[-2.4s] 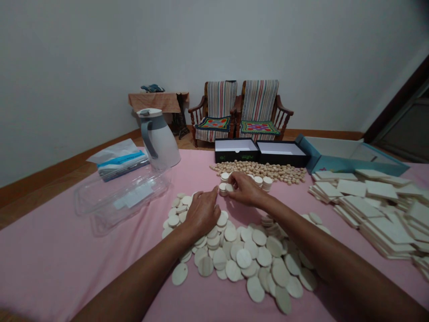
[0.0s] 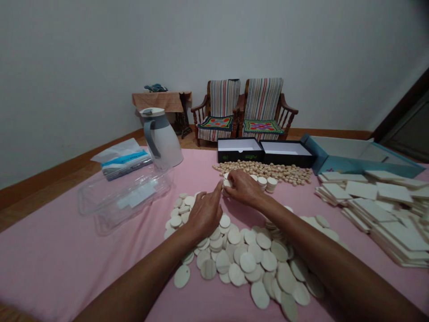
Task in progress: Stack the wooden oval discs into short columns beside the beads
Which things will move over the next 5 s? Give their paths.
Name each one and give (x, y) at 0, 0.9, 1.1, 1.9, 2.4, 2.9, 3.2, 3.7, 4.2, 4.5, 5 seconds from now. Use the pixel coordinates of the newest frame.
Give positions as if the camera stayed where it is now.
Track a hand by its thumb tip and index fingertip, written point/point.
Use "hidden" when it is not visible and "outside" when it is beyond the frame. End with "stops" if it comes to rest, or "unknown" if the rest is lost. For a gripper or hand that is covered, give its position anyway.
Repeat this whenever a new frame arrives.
wooden oval disc: (225, 221) (225, 221) (225, 221) (239, 193) (238, 193) (236, 193) (237, 193) hidden hidden hidden hidden
wooden oval disc: hidden hidden hidden hidden hidden hidden (221, 214) (234, 197) (236, 191) stops
left hand: (218, 206)/(223, 181) (217, 206)/(222, 180) (213, 203)/(220, 179) stops
right hand: (228, 186)/(230, 182) (235, 195)/(232, 195) (235, 206)/(231, 204) (242, 196)/(237, 192) (242, 195)/(235, 193) (240, 197)/(238, 195) (230, 216)/(222, 218) (238, 202)/(232, 196) (238, 195)/(232, 189) (239, 196)/(233, 190) (246, 195)/(243, 193)

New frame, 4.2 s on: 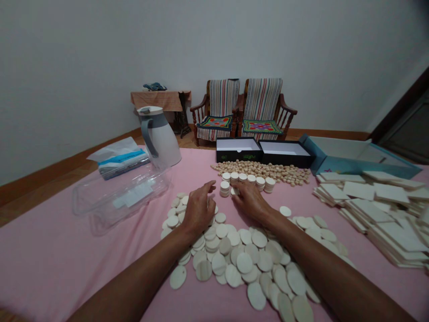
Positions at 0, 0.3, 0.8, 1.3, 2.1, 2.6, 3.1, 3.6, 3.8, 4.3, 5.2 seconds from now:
wooden oval disc: (286, 211) (286, 211) (281, 214) (276, 216) (252, 207) (248, 208) (239, 192) (233, 190) stops
right hand: (236, 195)/(230, 189) (237, 196)/(231, 190) (244, 195)/(241, 193) (288, 223)/(273, 220) (259, 212)/(253, 204) (255, 215)/(247, 205) (240, 197)/(238, 192) (239, 193)/(234, 188) (257, 205)/(253, 205) (268, 218)/(255, 212) (263, 216)/(252, 207)

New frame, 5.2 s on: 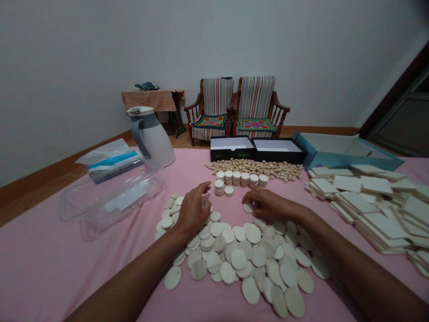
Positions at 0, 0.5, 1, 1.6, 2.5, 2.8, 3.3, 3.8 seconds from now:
wooden oval disc: (247, 208) (232, 188) (228, 188) (228, 188) (228, 188) hidden hidden hidden
wooden oval disc: hidden hidden hidden (256, 218) (237, 191) (228, 186) stops
right hand: (257, 212)/(246, 205) (235, 192)/(235, 188) (240, 191)/(236, 188) (263, 223)/(251, 218) (238, 197)/(239, 191) (230, 191)/(230, 186) (250, 213)/(247, 212) (256, 226)/(247, 219)

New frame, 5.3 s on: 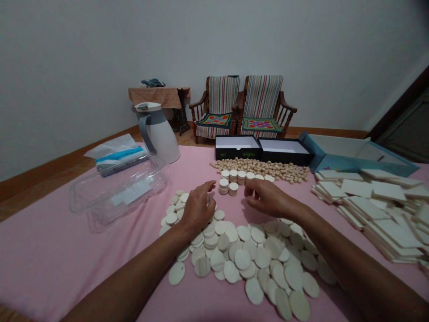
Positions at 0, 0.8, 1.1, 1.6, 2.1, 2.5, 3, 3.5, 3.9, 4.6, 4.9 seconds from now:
wooden oval disc: hidden hidden (251, 221) (254, 207) (242, 184) (232, 183) (233, 184) (233, 184) (233, 184) hidden hidden
wooden oval disc: hidden hidden hidden hidden hidden hidden (254, 222) (250, 211) (247, 196) (233, 182) (233, 182)
right hand: (249, 200)/(248, 200) (264, 222)/(260, 222) (267, 240)/(255, 227) (263, 214)/(252, 204) (246, 190)/(244, 186) (237, 186)/(237, 183) (266, 236)/(253, 225) (261, 212)/(248, 206) (250, 202)/(248, 197) (238, 184)/(239, 182) (246, 192)/(243, 195)

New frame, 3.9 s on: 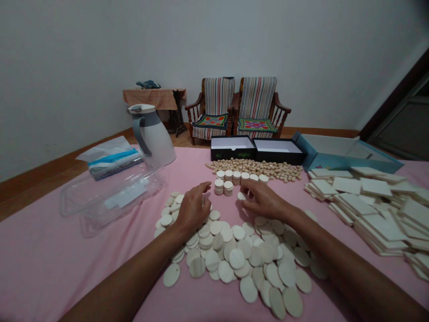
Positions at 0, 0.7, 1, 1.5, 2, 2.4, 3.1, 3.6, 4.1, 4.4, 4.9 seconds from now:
wooden oval disc: (241, 196) (228, 183) stops
wooden oval disc: hidden hidden hidden hidden (260, 221) (255, 220) (249, 208) (239, 191) stops
wooden oval disc: hidden hidden hidden hidden hidden hidden hidden hidden hidden (252, 217) (249, 208)
left hand: (205, 200)/(212, 184) (205, 201)/(212, 184) (205, 201)/(212, 185) (205, 198)/(212, 183) (217, 194)/(221, 189) (237, 221)/(240, 222) (235, 224)/(239, 224) stops
right hand: (245, 201)/(243, 197) (233, 184)/(233, 183) (241, 192)/(238, 195) (248, 193)/(240, 193) (268, 221)/(260, 215) (259, 224)/(258, 220) (253, 215)/(249, 208) (242, 194)/(236, 186) (252, 203)/(246, 200) (261, 231)/(252, 222) (256, 212)/(248, 206)

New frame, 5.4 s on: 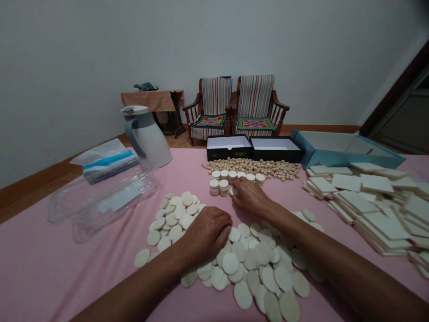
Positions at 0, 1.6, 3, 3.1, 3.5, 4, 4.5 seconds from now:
wooden oval disc: hidden (245, 214) (240, 193) (238, 188) (235, 190) stops
right hand: (236, 194)/(231, 185) (250, 221)/(241, 220) (242, 200)/(241, 194) (239, 194)/(240, 189) (236, 193)/(234, 187) (240, 194)/(236, 188) (237, 193)/(232, 186)

